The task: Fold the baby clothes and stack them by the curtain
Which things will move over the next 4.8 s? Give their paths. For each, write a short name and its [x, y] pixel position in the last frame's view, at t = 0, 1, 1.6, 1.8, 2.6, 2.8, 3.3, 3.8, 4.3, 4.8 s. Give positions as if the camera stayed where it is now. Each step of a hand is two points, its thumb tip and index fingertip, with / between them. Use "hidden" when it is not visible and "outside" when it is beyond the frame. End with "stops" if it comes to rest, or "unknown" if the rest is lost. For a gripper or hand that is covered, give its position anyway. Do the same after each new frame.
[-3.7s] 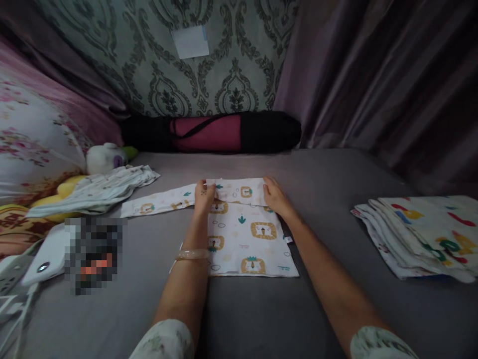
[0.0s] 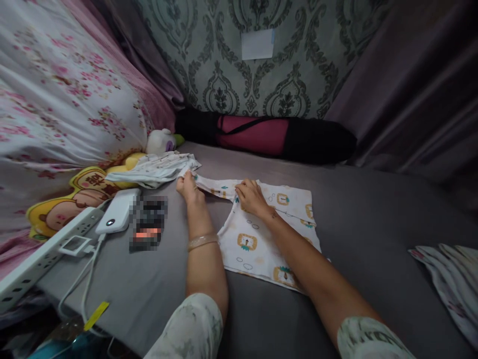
left hand: [190, 172]/[189, 174] [233, 150]/[233, 140] [234, 168]/[238, 167] [233, 181]/[236, 178] [240, 184]/[237, 181] [253, 180]/[254, 176] [260, 190]/[251, 181] [257, 187]/[246, 180] [257, 187]/[245, 180] [272, 192]/[265, 182]

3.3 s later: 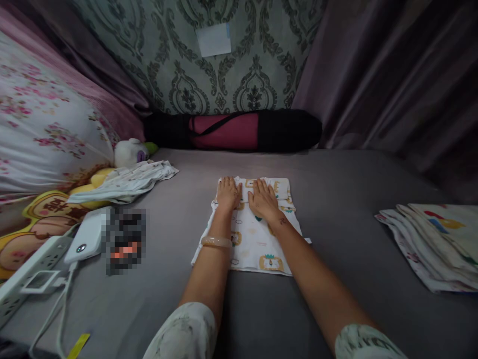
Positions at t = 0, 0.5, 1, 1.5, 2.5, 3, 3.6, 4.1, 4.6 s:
left hand: [240, 185]/[231, 177] [236, 183]/[225, 177] [236, 183]/[225, 178] [251, 185]/[244, 177] [248, 185]/[250, 180] [241, 186]/[230, 179] [229, 176]/[220, 173] [207, 173]/[201, 171] [204, 173]/[197, 171]
right hand: [250, 193]/[255, 181] [266, 190]/[278, 182] [271, 188]/[280, 180] [260, 188]/[263, 179] [247, 196]/[247, 184] [257, 192]/[263, 181] [268, 186]/[277, 177] [250, 189]/[258, 179] [227, 189]/[232, 178]

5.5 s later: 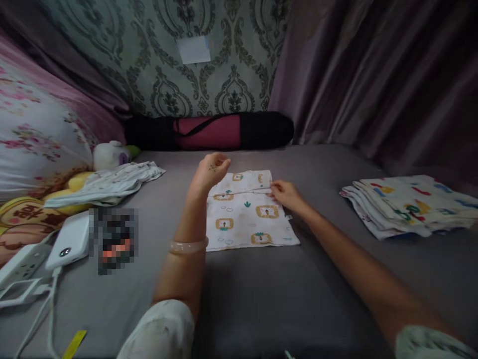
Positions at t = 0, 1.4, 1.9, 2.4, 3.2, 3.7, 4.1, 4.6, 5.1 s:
white baby shirt with lion print: [243, 210] [244, 209] [245, 224] [247, 208] [243, 198] stops
left hand: [228, 161]/[226, 161] [192, 240]/[202, 219] [183, 265]/[204, 249] [196, 207]/[201, 203] [203, 189]/[203, 193] [204, 193]/[202, 200] [230, 192]/[224, 183] [240, 198]/[235, 186] [238, 196]/[234, 185]
right hand: [270, 188]/[266, 188] [300, 225]/[286, 220] [321, 250]/[300, 246] [295, 196]/[289, 197] [275, 182]/[277, 183] [276, 183]/[277, 188] [258, 186]/[257, 176] [243, 199]/[238, 187] [245, 197]/[243, 185]

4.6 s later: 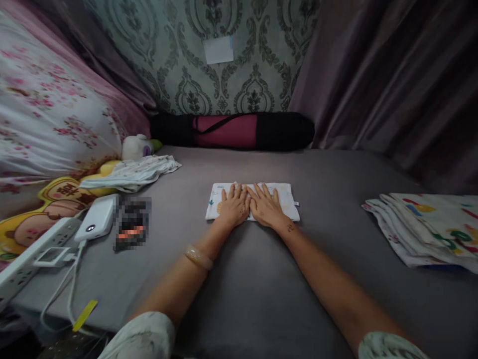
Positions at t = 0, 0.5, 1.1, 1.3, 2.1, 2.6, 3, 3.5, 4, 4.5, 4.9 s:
left hand: [249, 199]/[246, 187] [247, 197]/[245, 185] [238, 194]/[230, 184] [237, 195]/[229, 185] [227, 195]/[220, 187] [225, 194]/[219, 186] [223, 193]/[218, 186] [213, 188]/[212, 185] [202, 188]/[206, 183] [199, 187]/[204, 184] [197, 182]/[204, 183]
right hand: [252, 200]/[249, 188] [254, 198]/[254, 186] [262, 196]/[264, 184] [263, 195]/[266, 185] [268, 195]/[274, 184] [259, 195]/[264, 183] [254, 196]/[258, 186] [238, 197]/[243, 186] [225, 196]/[231, 185] [212, 197]/[218, 186] [211, 197]/[213, 186]

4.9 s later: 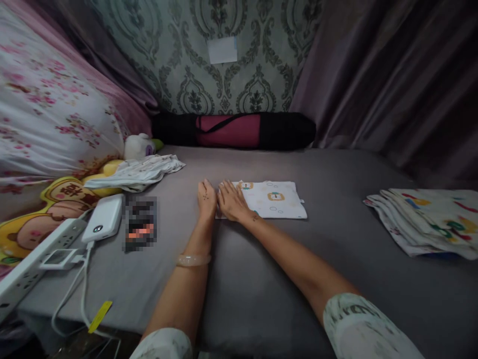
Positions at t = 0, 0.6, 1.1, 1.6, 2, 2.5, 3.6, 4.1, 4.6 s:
white baby shirt with lion print: [260, 199] [260, 199] [260, 199] [260, 199] [260, 199] [260, 199] [269, 195] [264, 199] [262, 200]
left hand: [206, 180]/[211, 181] [248, 196]/[244, 185] [246, 194]/[241, 183] [244, 194]/[237, 185] [236, 186]/[238, 185] [237, 187]/[237, 185] [231, 202]/[244, 202] [254, 193]/[256, 184] [262, 196]/[259, 186]
right hand: [220, 195]/[221, 185] [253, 196]/[252, 185] [268, 192]/[268, 183] [277, 190]/[279, 182] [284, 185]/[279, 184] [283, 185]/[279, 183] [304, 204]/[291, 204] [274, 188]/[268, 179] [264, 197]/[261, 186]

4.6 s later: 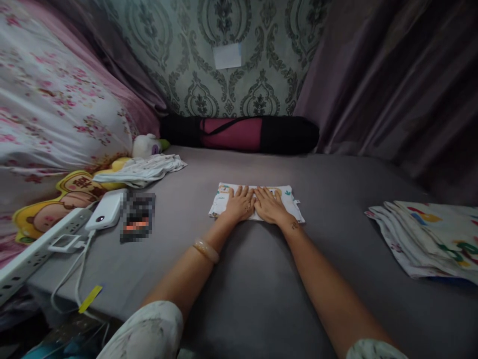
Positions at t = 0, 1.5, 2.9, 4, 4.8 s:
left hand: [255, 199]/[253, 190] [230, 190]/[226, 186] [201, 178]/[212, 179] [210, 176]/[217, 180] [234, 184]/[231, 179]
right hand: [257, 201]/[255, 190] [276, 192]/[282, 186] [228, 196]/[235, 188] [231, 197]/[237, 188] [249, 195]/[253, 186]

